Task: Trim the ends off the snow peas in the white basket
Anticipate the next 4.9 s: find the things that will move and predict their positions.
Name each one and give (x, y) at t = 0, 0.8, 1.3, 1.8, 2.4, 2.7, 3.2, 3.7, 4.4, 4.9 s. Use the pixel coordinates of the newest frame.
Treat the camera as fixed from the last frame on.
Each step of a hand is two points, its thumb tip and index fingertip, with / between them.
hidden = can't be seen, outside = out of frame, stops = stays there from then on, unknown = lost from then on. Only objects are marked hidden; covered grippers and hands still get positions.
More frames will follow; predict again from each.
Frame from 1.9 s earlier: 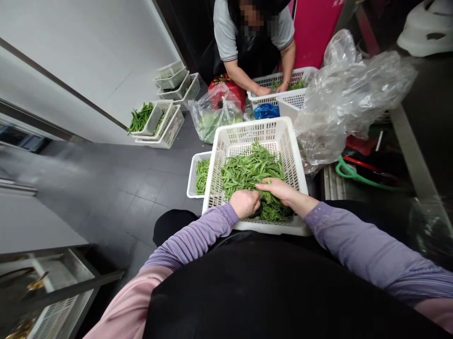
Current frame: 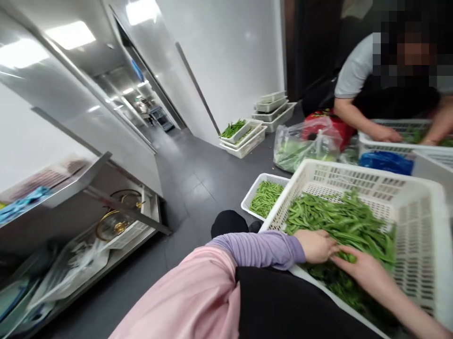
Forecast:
handful of snow peas: (347, 256) (348, 261) (348, 264) (380, 259) (379, 243) (381, 241) (430, 243) (356, 244) (367, 246) (379, 243)
left hand: (339, 253)/(338, 253) (326, 261)/(323, 267) (327, 259)/(321, 261) (306, 264)/(304, 262) (337, 247)/(325, 248) (366, 231)/(355, 235) (313, 251)/(311, 244) (334, 251)/(326, 250) (323, 247)/(324, 253) (335, 246)/(328, 251)

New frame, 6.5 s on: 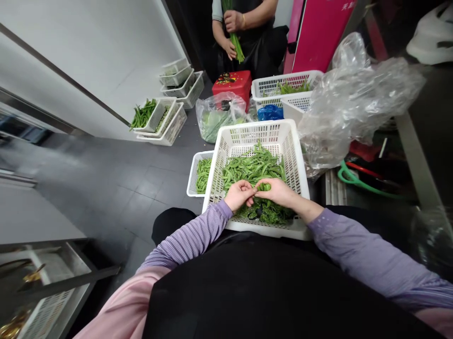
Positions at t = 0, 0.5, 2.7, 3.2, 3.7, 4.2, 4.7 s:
handful of snow peas: (264, 187) (267, 190) (286, 170) (265, 185) (263, 192) (260, 202) (274, 183)
right hand: (256, 194)/(256, 189) (260, 193)/(257, 191) (279, 162)/(278, 161) (257, 190)/(257, 188) (258, 195)/(257, 192) (256, 205)/(254, 203) (264, 188)/(264, 186)

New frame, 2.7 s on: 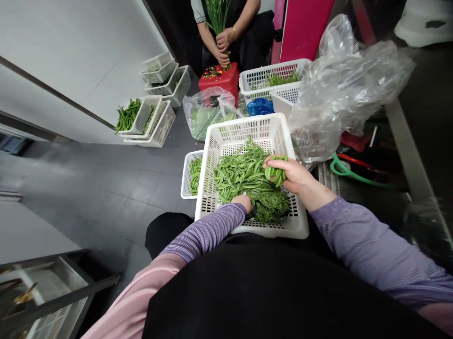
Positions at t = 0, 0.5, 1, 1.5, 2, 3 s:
handful of snow peas: (276, 171) (256, 187) (255, 194) (252, 205) (265, 185) (267, 183)
right hand: (269, 163)/(267, 162) (248, 192)/(248, 190) (249, 198)/(248, 195) (248, 209)/(246, 207) (255, 192)/(254, 189) (263, 176)/(260, 172)

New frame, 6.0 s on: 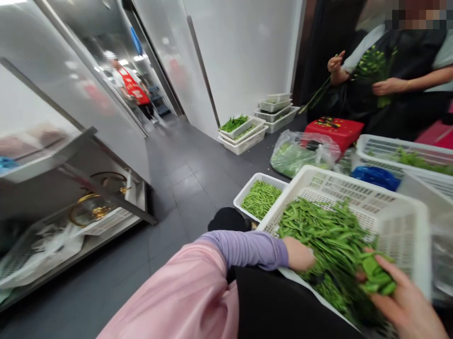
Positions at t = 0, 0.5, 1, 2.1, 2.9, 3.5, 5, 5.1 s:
handful of snow peas: (376, 274) (299, 203) hidden hidden hidden hidden hidden hidden
small bunch of snow peas: hidden hidden hidden (324, 245) (313, 257) (322, 265) (362, 229) (335, 228)
left hand: (310, 269)/(305, 268) (293, 267)/(293, 269) (287, 253)/(285, 257) (319, 248)/(315, 251) unknown
right hand: (374, 259)/(372, 255) (294, 193)/(292, 191) (283, 179)/(282, 180) (325, 239)/(329, 240) (311, 251)/(310, 249) (314, 256)/(312, 257) (353, 220)/(342, 216) (337, 230)/(331, 227)

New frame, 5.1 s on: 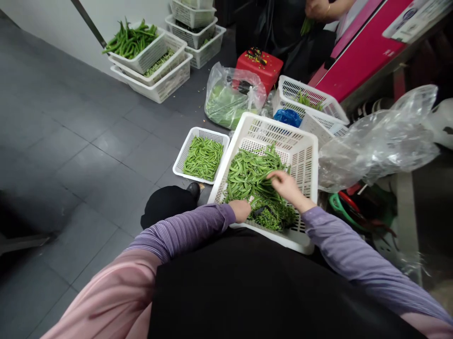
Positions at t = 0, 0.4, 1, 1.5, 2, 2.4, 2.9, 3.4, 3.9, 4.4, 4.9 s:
small bunch of snow peas: (272, 178) (261, 199) (264, 209) (272, 215) (276, 202) (272, 205) (269, 209) (269, 208) (271, 205) (269, 213) (277, 193)
left hand: (242, 216)/(245, 214) (249, 208)/(246, 209) (259, 212)/(258, 212) (253, 204)/(261, 195) (260, 207)/(261, 214) (251, 219)/(251, 221) (261, 212)/(257, 214) (262, 212)/(259, 214) (248, 214)/(251, 210) (259, 209)/(259, 208) (249, 208)/(252, 209)
right hand: (273, 180)/(268, 178) (260, 202)/(263, 200) (260, 201)/(268, 202) (270, 218)/(269, 215) (278, 192)/(273, 196) (256, 197)/(256, 197) (267, 205)/(266, 210) (268, 203)/(268, 207) (265, 206)/(270, 210) (268, 217)/(268, 219) (273, 193)/(267, 191)

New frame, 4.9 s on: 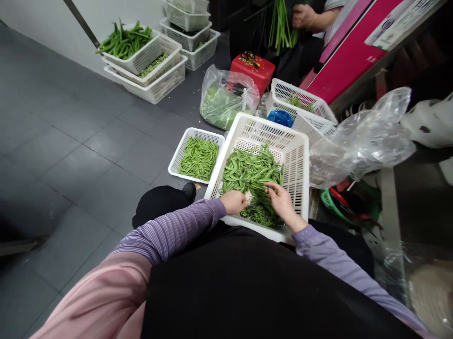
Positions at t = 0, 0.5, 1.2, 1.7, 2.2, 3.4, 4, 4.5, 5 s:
small bunch of snow peas: (270, 190) (265, 196) (259, 204) (279, 194) (256, 206) (262, 188) (261, 197) (277, 193) (260, 204)
left hand: (243, 205)/(247, 207) (243, 212)/(240, 214) (252, 204)/(252, 209) (247, 211)/(251, 205) (249, 214)/(245, 217) (253, 193)/(254, 200) (253, 198)/(254, 204) (249, 207)/(250, 198) (252, 207)/(249, 214)
right hand: (266, 190)/(261, 189) (255, 195)/(254, 196) (255, 206)/(254, 202) (269, 190)/(274, 188) (256, 211)/(256, 210) (258, 188)/(257, 184) (259, 197)/(255, 196) (266, 191)/(268, 190) (258, 206)/(258, 202)

